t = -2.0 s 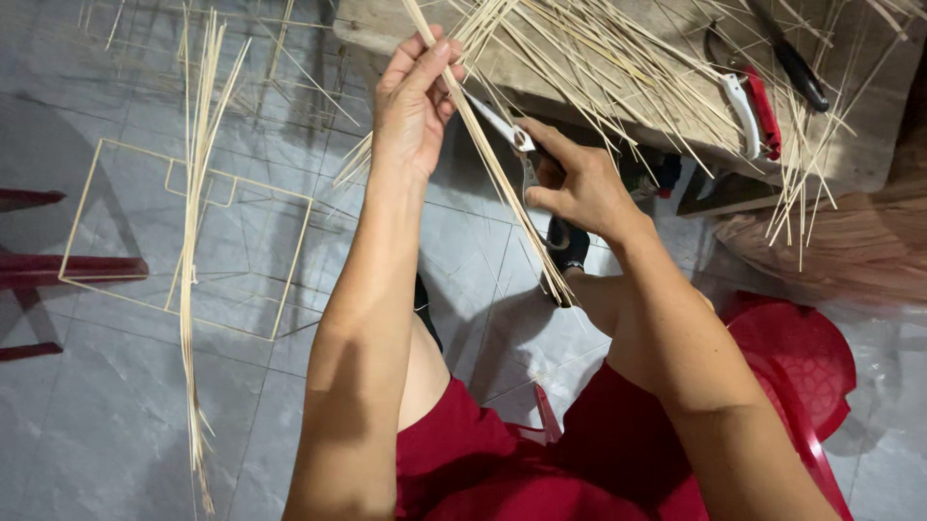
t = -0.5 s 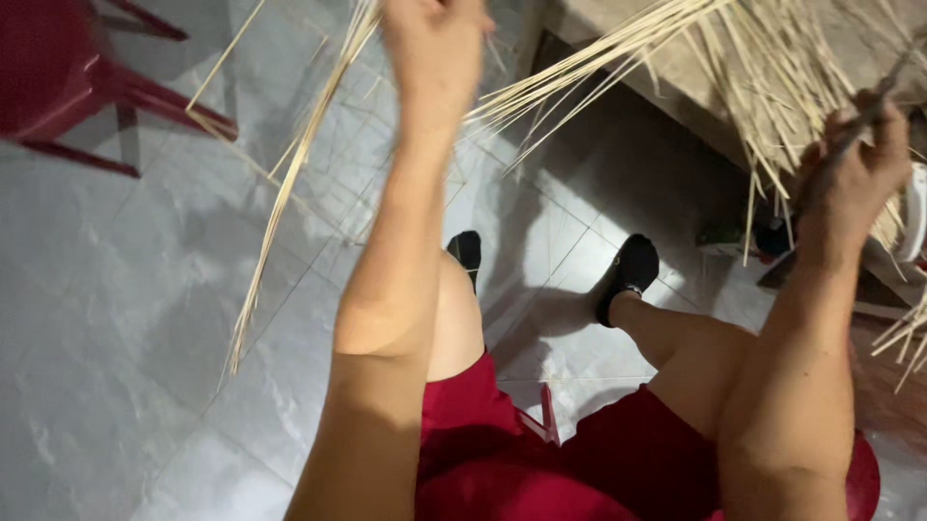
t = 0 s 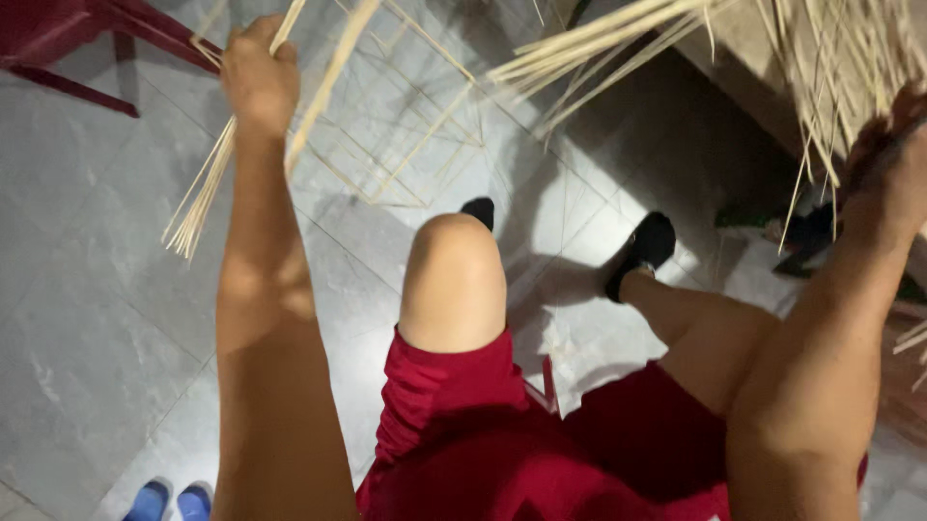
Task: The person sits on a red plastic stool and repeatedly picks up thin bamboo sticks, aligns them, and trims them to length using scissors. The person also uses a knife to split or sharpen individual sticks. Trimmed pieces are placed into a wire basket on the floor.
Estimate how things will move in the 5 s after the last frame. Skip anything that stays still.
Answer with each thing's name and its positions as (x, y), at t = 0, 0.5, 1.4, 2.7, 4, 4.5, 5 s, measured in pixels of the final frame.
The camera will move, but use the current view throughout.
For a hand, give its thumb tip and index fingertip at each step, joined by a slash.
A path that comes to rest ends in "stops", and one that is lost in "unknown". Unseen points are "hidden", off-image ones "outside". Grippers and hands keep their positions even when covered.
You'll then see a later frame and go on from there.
metal scissors: (889, 148) (919, 149) outside outside outside stops
slim bundle of bamboo sticks: (246, 104) (318, 42) stops
thick bundle of long bamboo sticks: (637, 22) (637, 22) (637, 22) (637, 22) (729, 155) outside outside
left hand: (287, 35)/(272, 6) (494, 218)/(493, 224) (574, 174)/(565, 182) (664, 81)/(673, 13) (770, 191)/(768, 209) (762, 115)/(769, 116) (815, 118)/(830, 37)
right hand: outside/(906, 106) outside outside (906, 176)/outside (784, 75)/(884, 17) outside outside

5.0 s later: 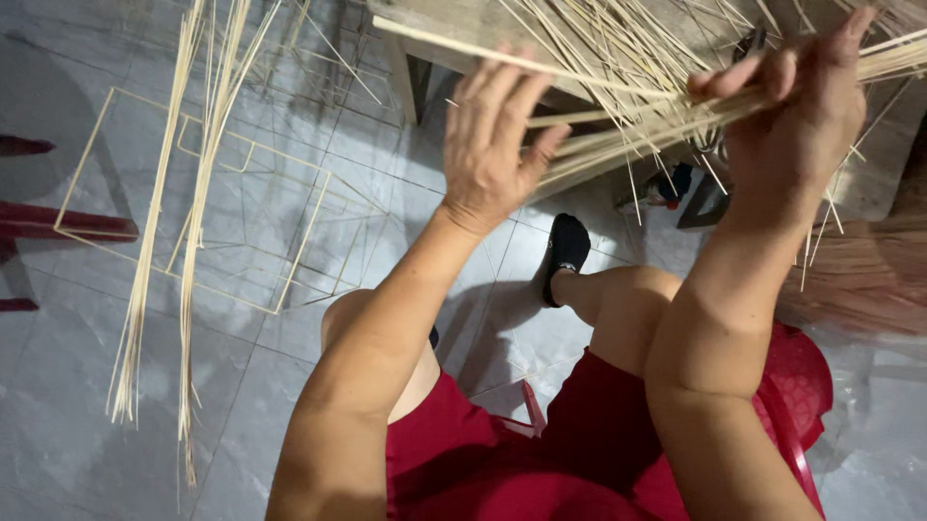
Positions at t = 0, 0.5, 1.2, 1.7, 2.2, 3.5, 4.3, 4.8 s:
thick bundle of long bamboo sticks: (753, 98) (736, 97) hidden hidden (476, 40) (196, 99) (273, 137) (414, 158)
long thin bamboo stick: (336, 52) (336, 52) (336, 52) (336, 52) (336, 52) (357, 54) (465, 131) (452, 225)
left hand: (566, 124)/(541, 66) (583, 163)/(561, 80) (466, 53)/(427, 24) (389, 55)/(371, 36) (406, 51)/(399, 28) (210, 90)/(237, 78) (330, 163)/(350, 155) (460, 209)/(481, 200)
right hand: (880, 55)/(792, 96) (779, 75)/(724, 106) unknown

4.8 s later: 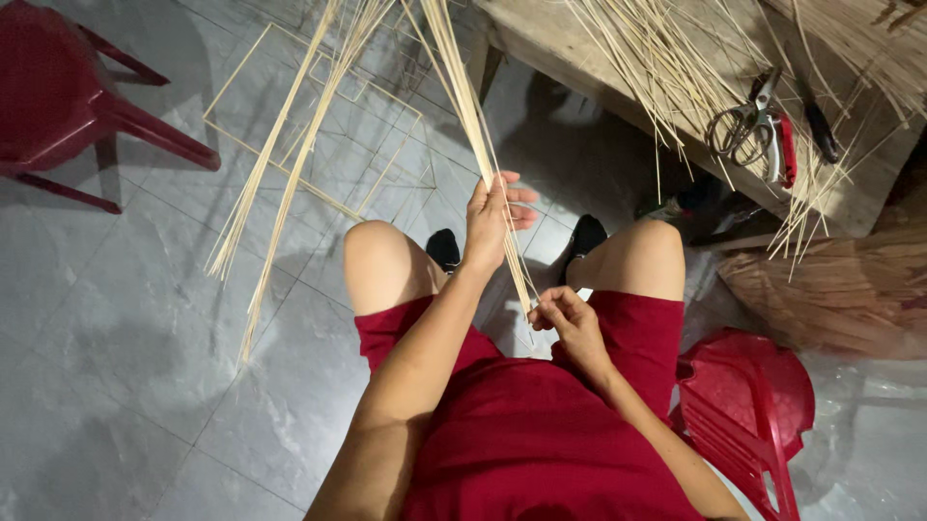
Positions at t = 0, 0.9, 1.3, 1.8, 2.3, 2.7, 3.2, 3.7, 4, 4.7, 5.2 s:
thick bundle of long bamboo sticks: (471, 123) (421, 138) (390, 148) (353, 144) (443, 155) (452, 156) (466, 156) (486, 166) (442, 160) (418, 135) (550, 166)
long thin bamboo stick: (494, 162) (527, 274) (581, 148) (613, 141) (465, 123) (539, 136) (582, 146) (578, 95) (600, 94) hidden hidden
long thin bamboo stick: hidden (463, 137) (420, 103) (378, 107) (428, 113) (470, 118) (497, 120) (525, 125) (549, 114) hidden hidden
left hand: (496, 179)/(513, 178) (442, 191)/(461, 194) (420, 201)/(437, 202) (396, 202)/(412, 198) (471, 196)/(486, 192) (471, 198)/(486, 197) (477, 221)/(490, 222) (485, 238)/(499, 239) (458, 226)/(471, 222) (435, 218)/(453, 224) (504, 247)/(517, 263)
right hand: (546, 302)/(542, 302) (562, 297)/(554, 284) (659, 255)/(650, 236) (674, 256)/(669, 231) (527, 293)/(514, 281) (512, 283)/(502, 277) (496, 207)/(489, 194) (509, 190)/(499, 188) (516, 177)/(507, 185) unknown

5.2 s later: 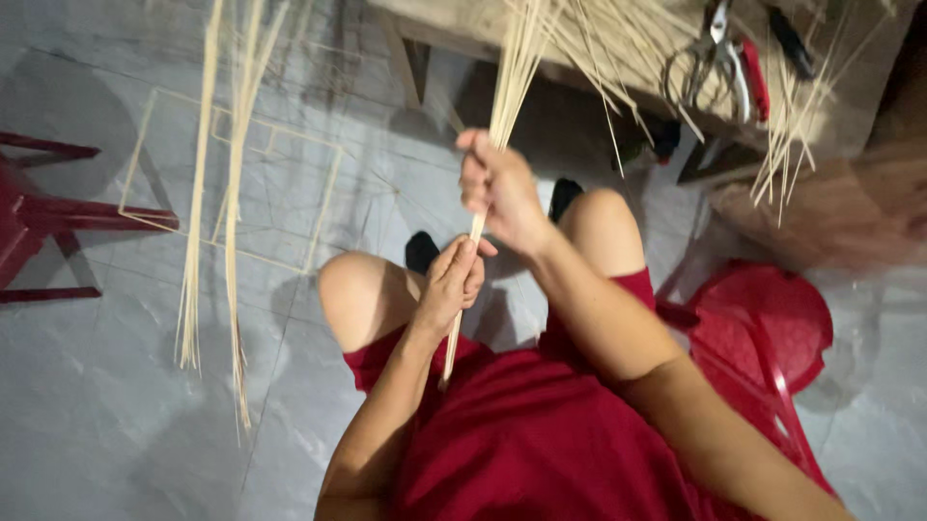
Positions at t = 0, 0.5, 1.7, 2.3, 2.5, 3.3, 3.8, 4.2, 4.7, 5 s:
thick bundle of long bamboo sticks: (497, 145) (435, 210) (293, 127) (302, 125) (300, 119) (296, 102) (357, 128) (391, 165) (383, 174) (356, 176)
short flexible bamboo strip: hidden hidden (492, 170) (492, 170) (492, 170) (482, 131) (460, 118) (451, 184) (428, 307) (436, 322)
left hand: (469, 243)/(487, 254) (370, 299)/(385, 305) (328, 154)/(342, 152) (336, 155)/(349, 158) (338, 153)/(353, 156) (344, 149)/(356, 148) (372, 163)/(388, 159) (412, 212)/(424, 198) (420, 195)/(424, 194) (392, 180)/(396, 181)
right hand: (483, 129)/(461, 139) (619, 101)/(604, 122) (501, 250)/(507, 255) (497, 252)/(503, 254) (489, 222)/(493, 221) (495, 170)/(497, 173) (482, 175)/(477, 174) (502, 191)/(496, 191) (487, 242)/(483, 245) (514, 256)/(509, 260)

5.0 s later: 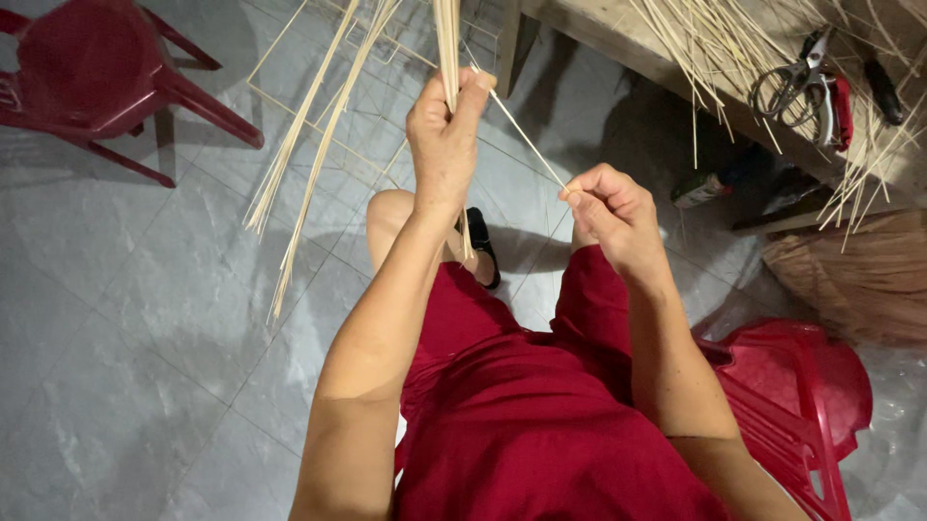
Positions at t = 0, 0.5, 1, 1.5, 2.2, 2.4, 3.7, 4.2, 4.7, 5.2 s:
thick bundle of long bamboo sticks: (449, 69) (435, 67) (424, 55) (517, 127) (535, 161) (540, 169) (449, 162) (526, 151) (578, 152) (565, 154)
short flexible bamboo strip: (521, 133) (524, 140) (568, 120) (525, 112) (583, 183) (615, 217) (563, 190) (643, 150) (696, 139) (656, 138)
left hand: (481, 81)/(484, 86) (468, 74)/(468, 79) (423, 71)/(419, 53) (489, 167)/(501, 151) (489, 203)/(526, 153) (495, 216)/(535, 172) (461, 180)/(464, 182) (544, 160)/(536, 162) (597, 148)/(585, 162) (576, 162)/(573, 165)
right hand: (575, 196)/(569, 199) (579, 201)/(573, 204) (612, 180)/(606, 179) (567, 168)/(554, 158) (559, 169)/(529, 171) (545, 186)/(528, 184) (499, 200)/(514, 199) (589, 166)/(587, 182) (635, 211)/(643, 215) (612, 153)/(610, 174)

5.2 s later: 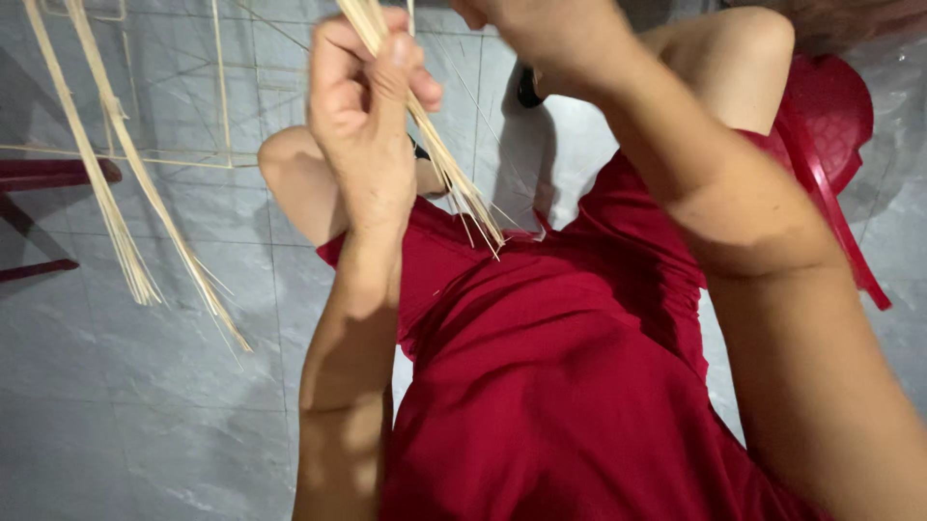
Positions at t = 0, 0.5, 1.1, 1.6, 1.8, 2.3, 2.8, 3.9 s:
metal scissors: outside outside outside outside outside outside outside (384, 142)
thick bundle of long bamboo sticks: (377, 36) (384, 40) (359, 29) (294, 27) (263, 21) outside (209, 8) (260, 10)
short flexible bamboo strip: (411, 17) (410, 42) (388, 57) (359, 98) (357, 89) (340, 43) (312, 38) (356, 37)
left hand: (398, 43)/(400, 46) (400, 69)/(398, 38) (382, 80)/(374, 61) (342, 81)/(333, 70) (318, 74)/(305, 62) (304, 38)/(288, 37) (278, 37)/(265, 38) (315, 46)/(304, 49)
right hand: outside/(470, 17) (421, 4)/(422, 21) (383, 12)/(391, 43) (370, 95)/(391, 125) outside outside outside (411, 142)/(395, 115)

